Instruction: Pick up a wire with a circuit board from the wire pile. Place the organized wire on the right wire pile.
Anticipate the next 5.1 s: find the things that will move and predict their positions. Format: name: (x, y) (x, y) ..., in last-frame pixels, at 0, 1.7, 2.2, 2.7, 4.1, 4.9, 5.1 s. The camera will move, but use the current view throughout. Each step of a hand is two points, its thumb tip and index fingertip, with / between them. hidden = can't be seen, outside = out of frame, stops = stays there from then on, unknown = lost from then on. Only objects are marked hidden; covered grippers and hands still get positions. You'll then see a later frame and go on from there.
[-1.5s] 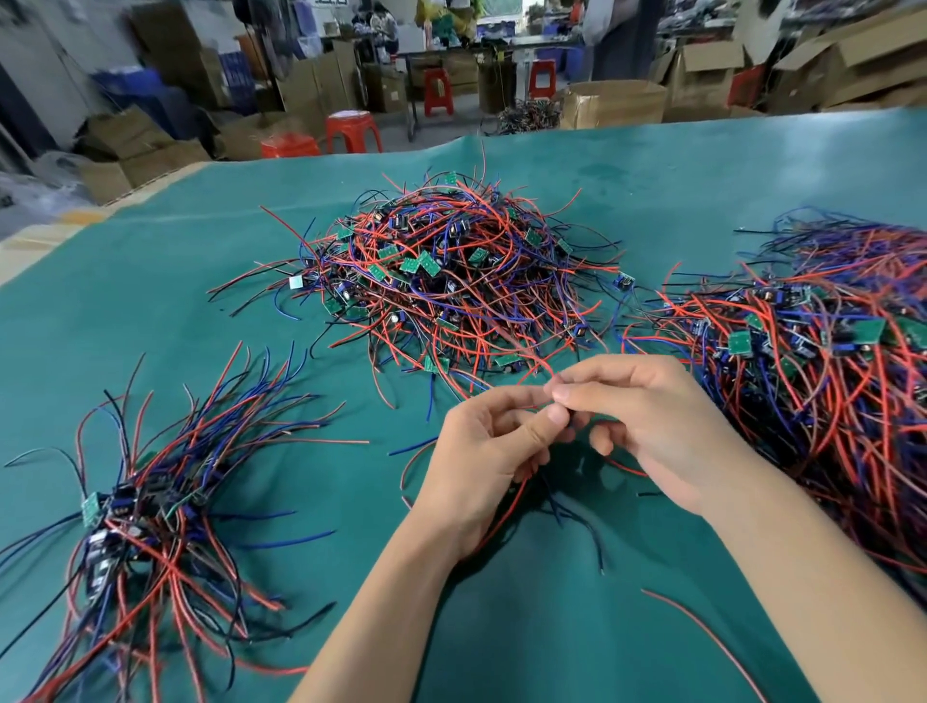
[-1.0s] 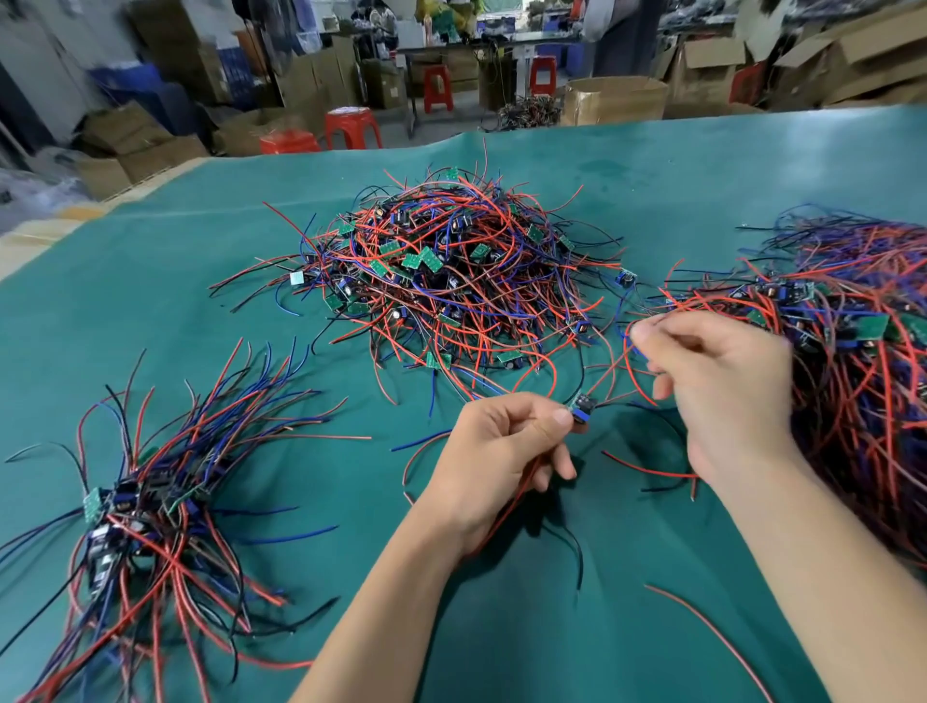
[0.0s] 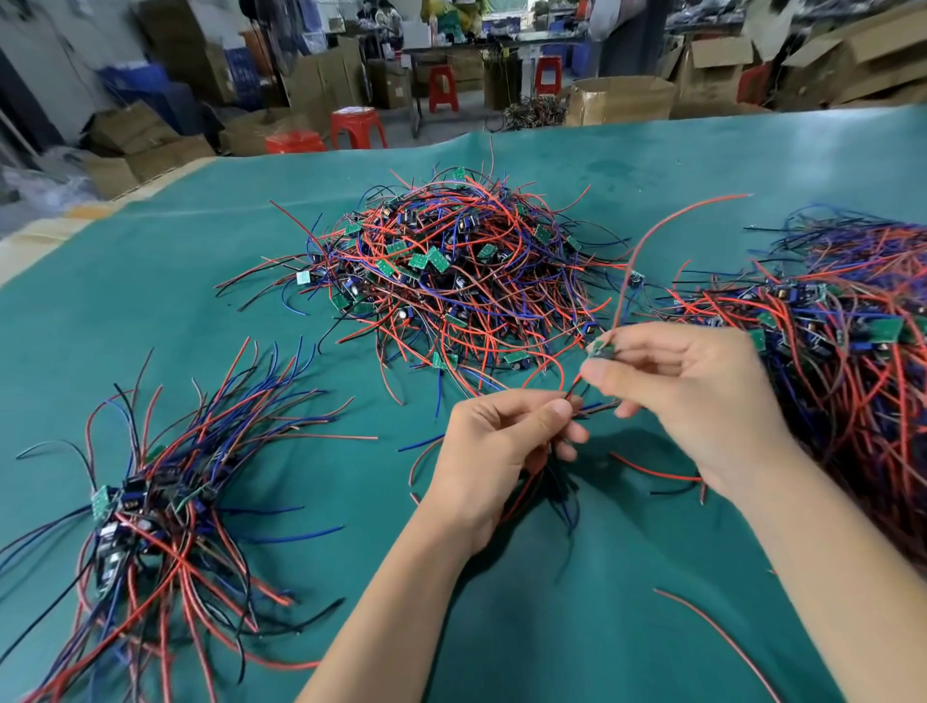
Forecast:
small circuit board with red, blue and black wires: hidden hidden (583, 312) (600, 290) (572, 405) (585, 428) (572, 416)
left hand: (567, 411)/(581, 410) (579, 429)/(589, 431) (572, 428)/(587, 429) (569, 429)/(586, 425) (582, 406)/(588, 452) (598, 421)/(612, 468) (575, 412)/(604, 432)
right hand: (582, 370)/(590, 351) (834, 287)/(848, 279) (566, 327)/(585, 308) (602, 275)/(604, 274) (566, 400)/(559, 409) (751, 295)/(740, 298) (874, 270)/(846, 275)

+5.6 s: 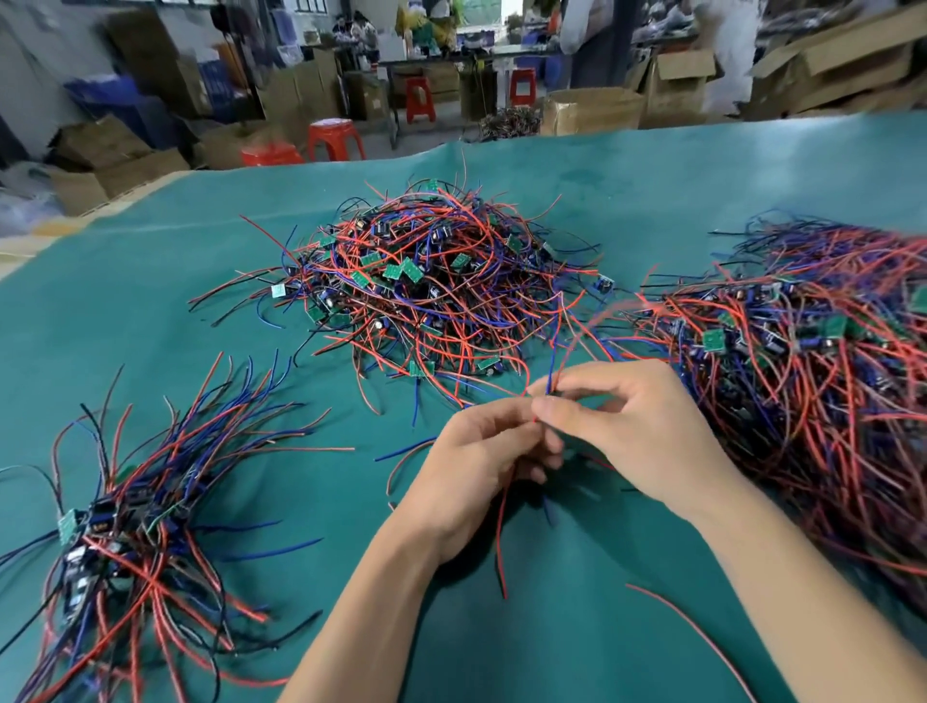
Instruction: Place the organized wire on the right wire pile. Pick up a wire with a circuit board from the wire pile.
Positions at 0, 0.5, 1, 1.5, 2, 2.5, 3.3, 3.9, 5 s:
small circuit board with red, blue and black wires: (545, 406) (671, 330) hidden hidden hidden hidden hidden hidden hidden
small circuit board with red, blue and black wires: (466, 410) (466, 410) (466, 410) (487, 382) (681, 261) (530, 396) (528, 395) (533, 396) hidden
left hand: (545, 430)/(563, 433) (565, 432)/(585, 456) (548, 428)/(562, 435) (545, 436)/(559, 433) (543, 431)/(555, 411) (523, 382)/(544, 413) (511, 396)/(529, 411) (523, 408)/(534, 418) (543, 435)/(554, 429)
right hand: (534, 405)/(529, 398) (683, 289)/(668, 323) (739, 230)/(749, 227) (488, 367)/(488, 361) (689, 241)/(690, 242) (537, 372)/(532, 382) (517, 412)/(523, 388) (532, 391)/(536, 376) (544, 390)/(522, 367)

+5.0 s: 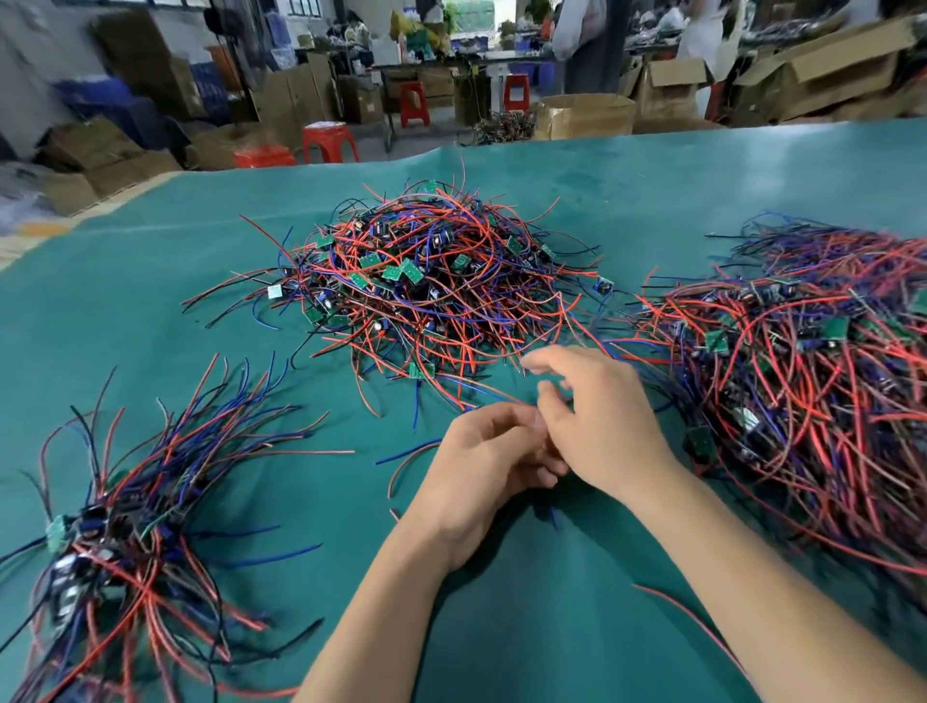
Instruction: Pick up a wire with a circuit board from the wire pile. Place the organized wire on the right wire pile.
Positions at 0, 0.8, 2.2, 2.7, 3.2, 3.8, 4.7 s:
small circuit board with red, blue and black wires: hidden (454, 342) (538, 418) (521, 390) (640, 304) hidden hidden
left hand: (547, 436)/(559, 430) (538, 427)/(523, 386) (543, 421)/(513, 451) (522, 413)/(545, 424) (552, 424)/(577, 454) (547, 423)/(552, 448) (481, 370)/(528, 386)
right hand: (547, 391)/(525, 368) (525, 360)/(527, 361) (645, 305)/(644, 323) (504, 390)/(517, 421) (632, 298)/(617, 320) (562, 400)/(539, 363) (538, 407)/(522, 397)

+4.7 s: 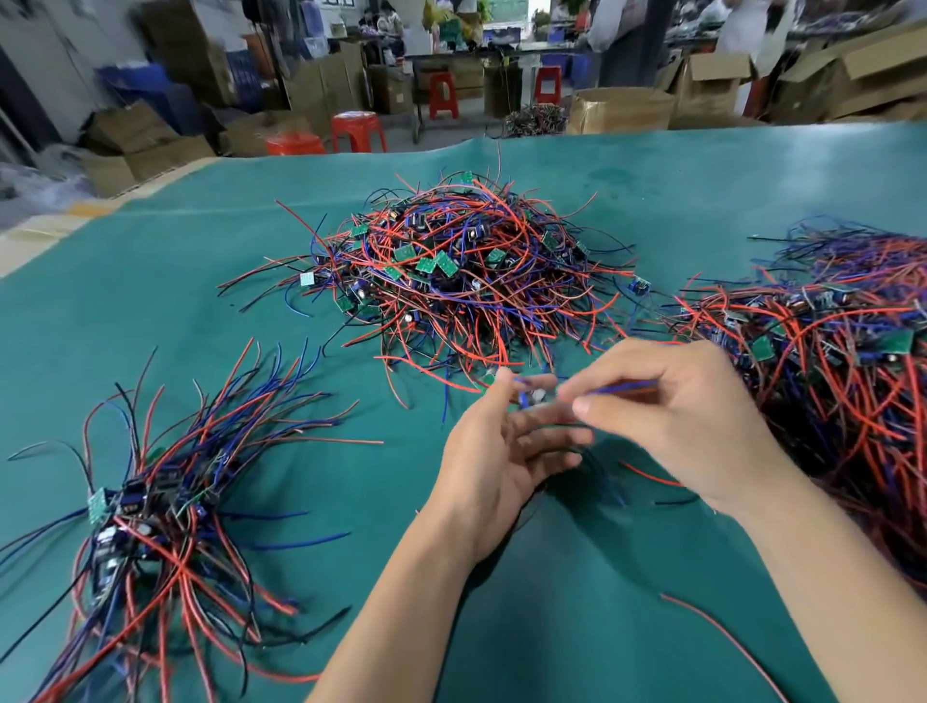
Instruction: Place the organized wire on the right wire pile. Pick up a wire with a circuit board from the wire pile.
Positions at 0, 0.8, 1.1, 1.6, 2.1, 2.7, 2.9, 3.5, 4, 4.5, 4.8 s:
small circuit board with red, blue and black wires: (532, 396) (526, 434) (564, 402) (573, 410) (594, 437) (556, 394) (557, 400) (659, 325) (717, 324) (777, 323) (777, 323)
small circuit board with red, blue and black wires: hidden hidden hidden (519, 393) (519, 393) (519, 393) (519, 393) (519, 393) (519, 393) (519, 393) (552, 358)
left hand: (515, 368)/(563, 387) (518, 375)/(564, 374) (552, 397)/(577, 399) (581, 414)/(577, 429) (609, 436)/(585, 440) (557, 396)/(559, 395) (560, 402)/(567, 394) (609, 439)/(618, 453) (488, 417)/(511, 383) (516, 432)/(530, 416) (528, 416)/(547, 413)
right hand: (576, 409)/(560, 398) (518, 444)/(538, 457) (546, 416)/(553, 414) (556, 397)/(561, 418) (662, 320)/(668, 324) (560, 406)/(565, 400) (553, 427)/(549, 403) (632, 333)/(650, 310) (759, 336)/(779, 292) (552, 421)/(554, 409) (604, 374)/(597, 381)

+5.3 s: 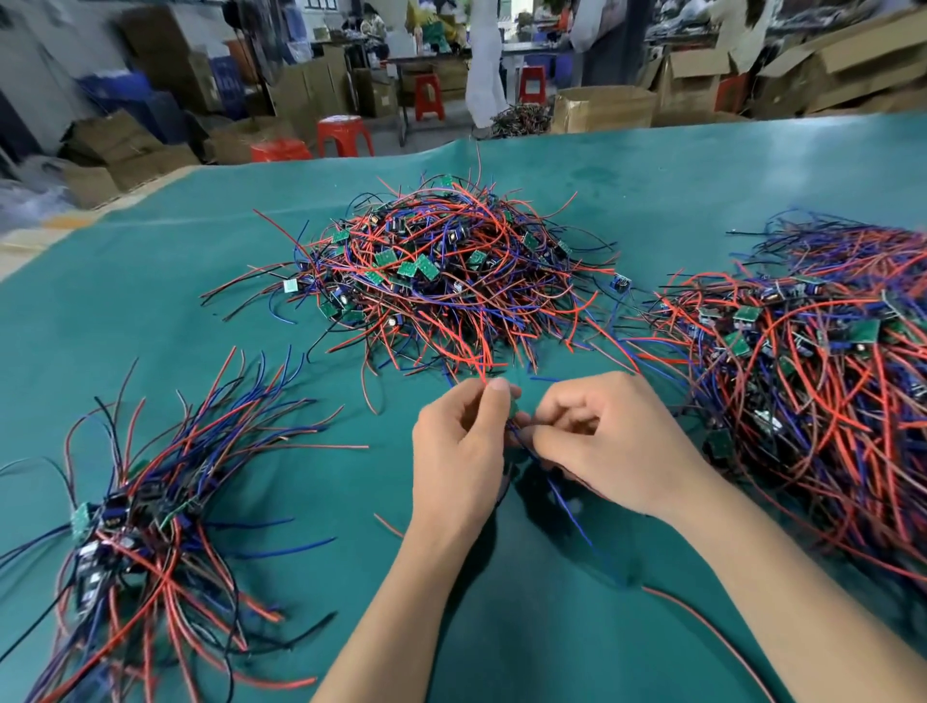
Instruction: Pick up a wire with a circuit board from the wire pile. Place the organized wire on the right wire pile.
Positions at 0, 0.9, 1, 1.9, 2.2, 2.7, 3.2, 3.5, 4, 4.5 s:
small circuit board with red, blue and black wires: (513, 425) (504, 412) (507, 414) (519, 386) (541, 387) (538, 382) (800, 272) (726, 258) (661, 283) (661, 283)
left hand: (502, 380)/(519, 404) (530, 406)/(504, 413) (532, 413)/(510, 418) (513, 395)/(536, 403) (522, 412)/(547, 405) (534, 399)/(549, 435) (559, 429)/(564, 449) (534, 427)/(542, 417) (448, 378)/(455, 359) (484, 394)/(483, 385)
right hand: (526, 436)/(540, 448) (526, 404)/(515, 394) (521, 404)/(514, 407) (715, 291)/(703, 312) (529, 398)/(532, 371) (538, 387)/(524, 363) (778, 292)/(785, 250) (665, 362)/(681, 308) (577, 404)/(584, 398) (520, 386)/(511, 386)

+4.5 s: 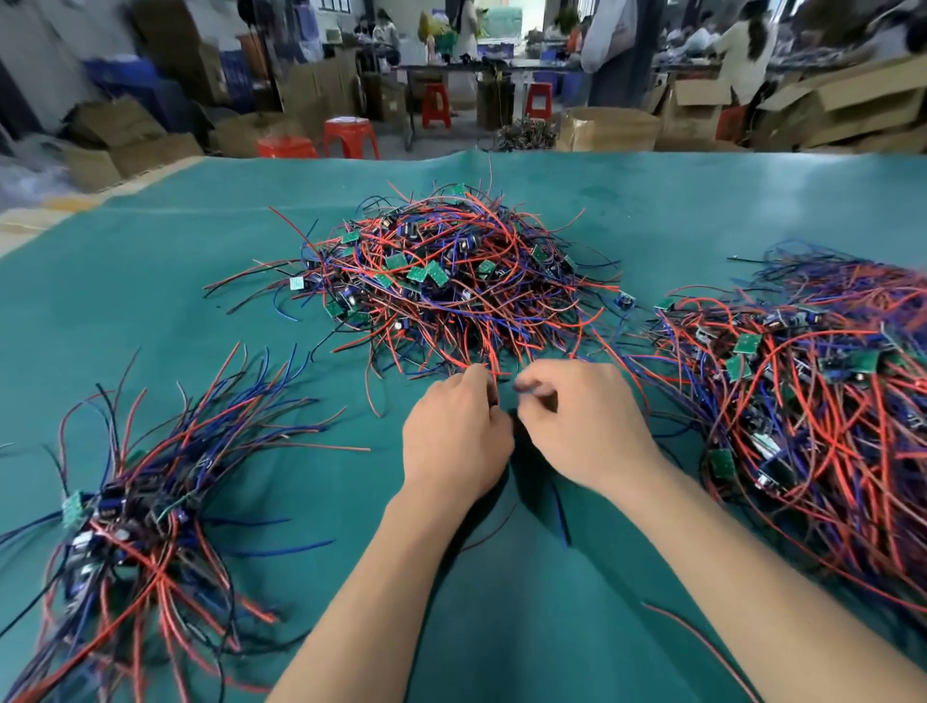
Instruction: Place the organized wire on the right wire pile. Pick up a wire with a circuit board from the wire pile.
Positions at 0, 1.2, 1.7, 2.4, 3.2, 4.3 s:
small circuit board with red, blue and black wires: hidden (503, 330) (526, 360) (509, 367) (580, 409) (557, 365)
left hand: (488, 403)/(487, 393) (484, 370)/(526, 394) (498, 391)/(520, 379) (499, 363)/(502, 347) (577, 430)/(576, 427) (546, 389)/(566, 395)
right hand: (525, 397)/(516, 396) (569, 405)/(575, 420) (557, 460)/(569, 461) (638, 398)/(603, 352) (580, 375)/(579, 382) (639, 331)/(660, 322)

